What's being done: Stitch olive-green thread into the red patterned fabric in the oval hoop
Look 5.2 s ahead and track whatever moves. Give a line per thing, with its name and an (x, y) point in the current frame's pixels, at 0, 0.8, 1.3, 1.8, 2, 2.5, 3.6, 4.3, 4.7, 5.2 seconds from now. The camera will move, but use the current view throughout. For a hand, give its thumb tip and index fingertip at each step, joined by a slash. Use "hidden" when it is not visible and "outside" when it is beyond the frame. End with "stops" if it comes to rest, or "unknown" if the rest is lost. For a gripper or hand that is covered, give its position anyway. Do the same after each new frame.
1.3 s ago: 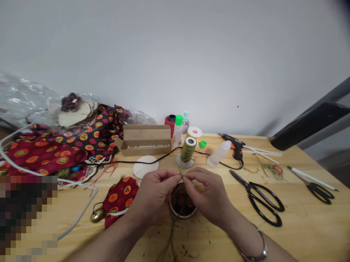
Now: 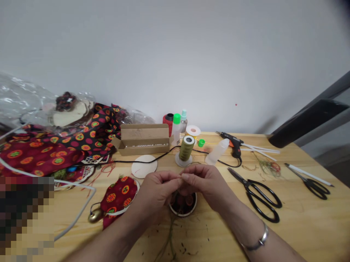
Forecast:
left hand: (187, 179)/(188, 183) (188, 181)/(190, 185) (188, 180)/(191, 184) (187, 180)/(190, 184) (187, 179)/(188, 183) (185, 177)/(183, 182) (187, 181)/(185, 188) (180, 173)/(179, 177) (182, 175)/(181, 178) (183, 176)/(181, 179)
right hand: (182, 176)/(183, 176) (184, 175)/(187, 179) (185, 174)/(187, 179) (185, 174)/(187, 178) (185, 173)/(186, 180) (183, 173)/(184, 177) (186, 169)/(186, 172) (181, 177)/(182, 182) (182, 177)/(182, 184) (184, 177)/(184, 183)

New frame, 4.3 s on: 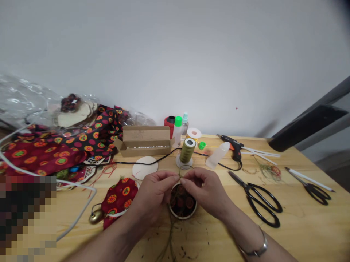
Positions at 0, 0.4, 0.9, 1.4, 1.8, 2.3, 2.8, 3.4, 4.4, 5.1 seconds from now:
left hand: (181, 175)/(180, 180) (183, 177)/(182, 181) (184, 178)/(182, 181) (184, 178)/(182, 181) (184, 180)/(183, 182) (184, 180)/(184, 182) (184, 179)/(184, 182) (181, 177)/(180, 180) (179, 171)/(177, 175) (180, 173)/(180, 173)
right hand: (182, 180)/(183, 184) (183, 180)/(183, 186) (185, 179)/(185, 186) (186, 176)/(186, 185) (185, 181)/(184, 186) (183, 181)/(184, 184) (184, 179)/(186, 184) (181, 195)/(183, 198) (187, 187)/(187, 195) (188, 168)/(185, 176)

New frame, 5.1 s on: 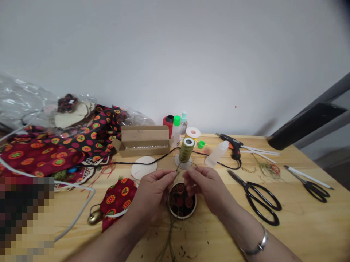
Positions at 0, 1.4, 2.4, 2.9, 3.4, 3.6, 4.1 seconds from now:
olive-green thread strand: (179, 171) (177, 175) (181, 179) (184, 179) (185, 178) stops
left hand: (179, 173)/(179, 172) (177, 171)/(175, 177) (186, 178)/(188, 178) (186, 180)/(189, 178) (186, 179)/(189, 185) (184, 177)/(188, 183) (188, 182)/(190, 185)
right hand: (187, 168)/(183, 176) (190, 186)/(189, 198) (180, 176)/(178, 176) (182, 174)/(184, 178) (185, 171)/(186, 177) (185, 171)/(186, 177) (187, 171)/(188, 179)

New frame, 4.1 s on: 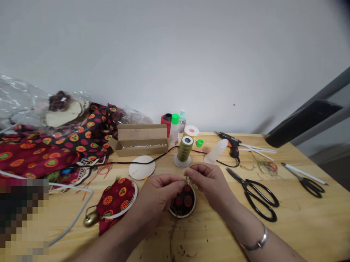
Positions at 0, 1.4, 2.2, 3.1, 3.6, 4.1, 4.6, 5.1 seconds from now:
left hand: (187, 181)/(189, 184) (186, 178)/(188, 179) (183, 176)/(184, 182) (190, 194)/(198, 195) (173, 177)/(179, 172) (179, 175)/(185, 166) (184, 180)/(191, 186) (184, 180)/(187, 187)
right hand: (186, 170)/(187, 178) (184, 169)/(185, 178) (184, 172)/(185, 175) (194, 161)/(196, 169) (199, 162)/(202, 168) (183, 174)/(189, 180) (181, 176)/(186, 179) (182, 177)/(187, 179)

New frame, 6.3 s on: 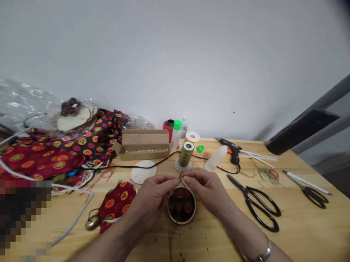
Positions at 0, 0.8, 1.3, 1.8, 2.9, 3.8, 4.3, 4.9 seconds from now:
olive-green thread strand: (180, 178) (175, 180) (176, 177) (180, 182) (187, 186) (187, 186) (187, 187) (184, 182)
left hand: (181, 180)/(181, 182) (175, 175)/(176, 179) (176, 175)/(167, 183) (182, 181)/(182, 186) (188, 188)/(189, 191) (188, 188)/(190, 191) (190, 189)/(193, 193) (186, 186)/(187, 190)
right hand: (184, 178)/(181, 179) (177, 202)/(184, 219) (177, 232)/(177, 241) (180, 181)/(179, 179) (186, 178)/(187, 182) (186, 178)/(189, 184) (184, 179)/(189, 186) (184, 183)/(187, 185)

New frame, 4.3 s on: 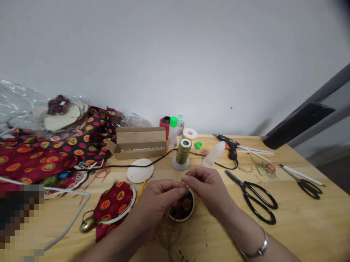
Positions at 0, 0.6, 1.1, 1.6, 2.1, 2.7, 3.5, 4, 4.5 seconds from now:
olive-green thread strand: (184, 185) (181, 180) (183, 182) (183, 177) (185, 181) (180, 192) (171, 191) (170, 179) (178, 181)
left hand: (188, 187)/(191, 191) (183, 183)/(185, 188) (184, 183)/(185, 193) (180, 180)/(178, 188) (188, 194)/(192, 200) (178, 209)/(186, 208) (171, 195)/(180, 168) (174, 184)/(181, 168) (180, 182)/(185, 176)
right hand: (182, 177)/(186, 184) (181, 181)/(184, 182) (183, 179)/(188, 180) (188, 171)/(190, 176) (187, 173)/(189, 179) (183, 182)/(191, 190) (173, 187)/(180, 194) (173, 178)/(178, 183) (177, 176)/(181, 182)

